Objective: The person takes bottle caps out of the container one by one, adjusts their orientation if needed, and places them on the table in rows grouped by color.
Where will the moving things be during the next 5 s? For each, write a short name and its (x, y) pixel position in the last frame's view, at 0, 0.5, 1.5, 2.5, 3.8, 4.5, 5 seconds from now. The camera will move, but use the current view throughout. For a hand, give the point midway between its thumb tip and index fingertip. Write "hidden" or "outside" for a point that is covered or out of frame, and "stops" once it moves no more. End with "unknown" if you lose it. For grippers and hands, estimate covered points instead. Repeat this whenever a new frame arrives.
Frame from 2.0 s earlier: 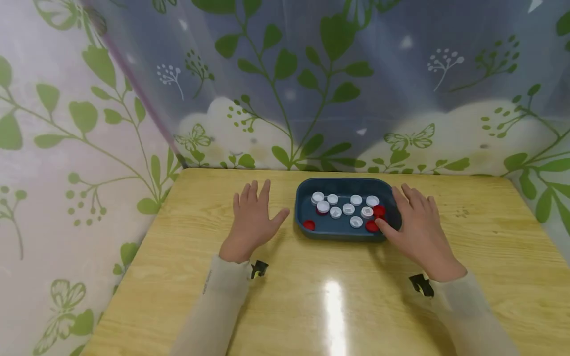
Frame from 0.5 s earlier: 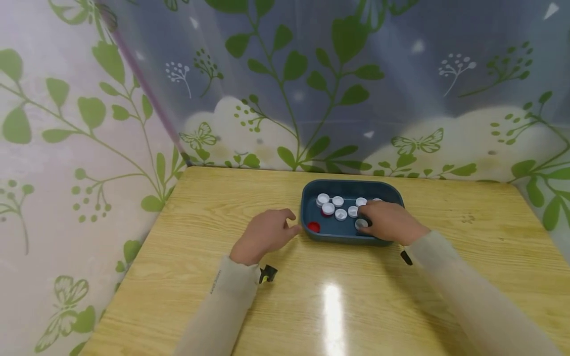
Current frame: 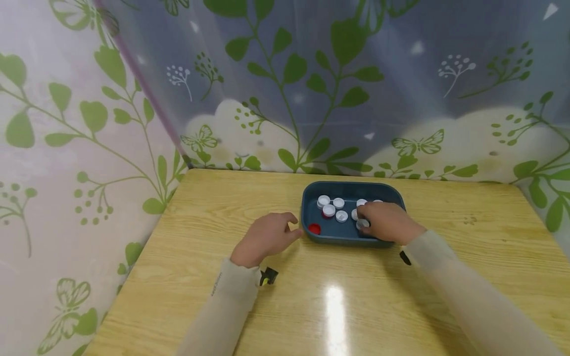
white bottle cap with QR code: (362, 224) (345, 229) (311, 283) stops
white bottle cap with QR code: (372, 215) (372, 215) (372, 215) (372, 215) (370, 212) (332, 273) (332, 281)
right hand: (357, 223) (339, 227) (309, 280) (309, 272) (364, 211) (330, 268) (329, 277)

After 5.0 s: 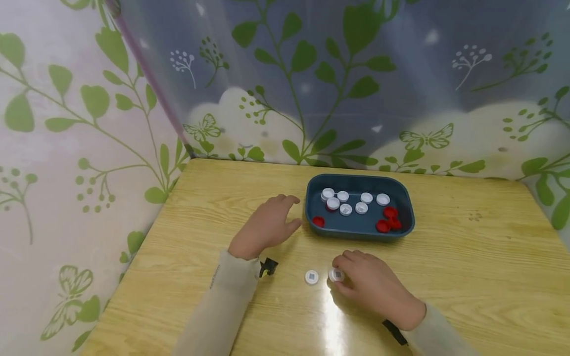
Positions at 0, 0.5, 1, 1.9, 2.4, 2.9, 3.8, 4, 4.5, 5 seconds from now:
white bottle cap with QR code: (361, 208) (361, 208) (361, 208) (361, 208) (360, 202) (359, 197) (369, 285) (371, 288) (367, 283) (363, 283)
left hand: (299, 210) (301, 212) (302, 213) (311, 226) stops
right hand: (333, 271) (332, 275) (332, 275) (341, 191) (349, 204) (352, 200) (360, 284) (363, 283) (362, 282) (358, 281)

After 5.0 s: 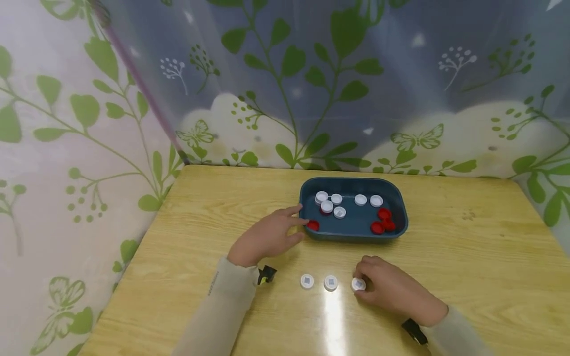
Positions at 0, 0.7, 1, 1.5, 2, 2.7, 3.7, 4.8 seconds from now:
white bottle cap with QR code: (339, 212) (339, 212) (339, 212) (339, 212) (339, 212) (339, 212) (380, 285) (390, 287)
right hand: (353, 283) (355, 282) (354, 282) (352, 274) (345, 185) (330, 210) (366, 281) (380, 285)

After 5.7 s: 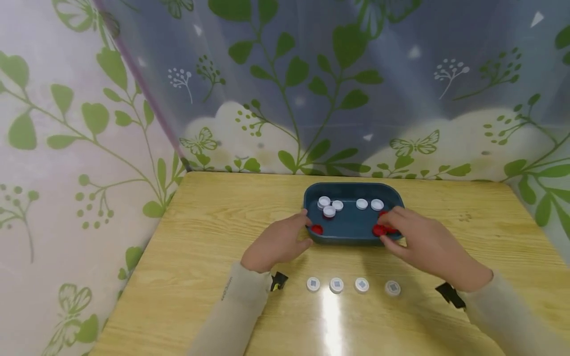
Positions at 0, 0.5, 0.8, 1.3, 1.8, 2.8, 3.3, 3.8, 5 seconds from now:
white bottle cap with green logo: (330, 211) (330, 211) (328, 211) (339, 205) (392, 258) (413, 285) stops
right hand: (374, 231) (340, 207) (324, 214) (331, 208) (374, 258) (401, 284) (400, 282) (401, 281) (360, 216)

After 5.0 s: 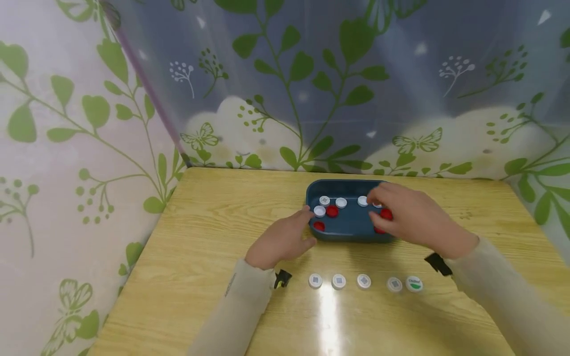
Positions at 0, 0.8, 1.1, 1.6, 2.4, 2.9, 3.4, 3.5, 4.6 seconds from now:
white bottle cap with pink logo: (320, 211) (323, 208) (324, 208) (320, 269) (313, 315) (317, 310) stops
right hand: (364, 213) (320, 214) (319, 210) (312, 266) (305, 311) (310, 307) (310, 305) (311, 303) (358, 204)

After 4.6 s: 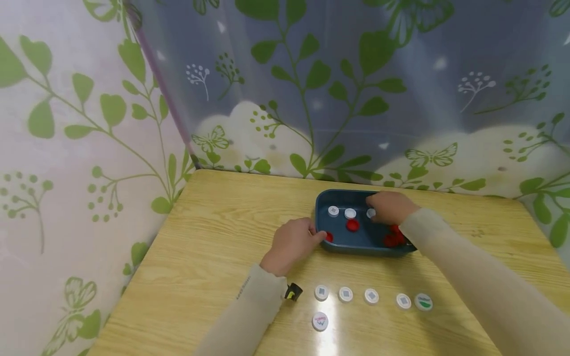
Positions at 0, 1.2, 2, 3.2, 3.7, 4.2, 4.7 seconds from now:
white bottle cap with dark lettering: (371, 213) (361, 320) (349, 318) (350, 326) stops
left hand: (317, 236) (317, 225) (319, 225) (320, 226) (321, 227) (320, 221) (320, 223)
right hand: (368, 214) (352, 315) (341, 314) (339, 321) (342, 322) (341, 320) (376, 214)

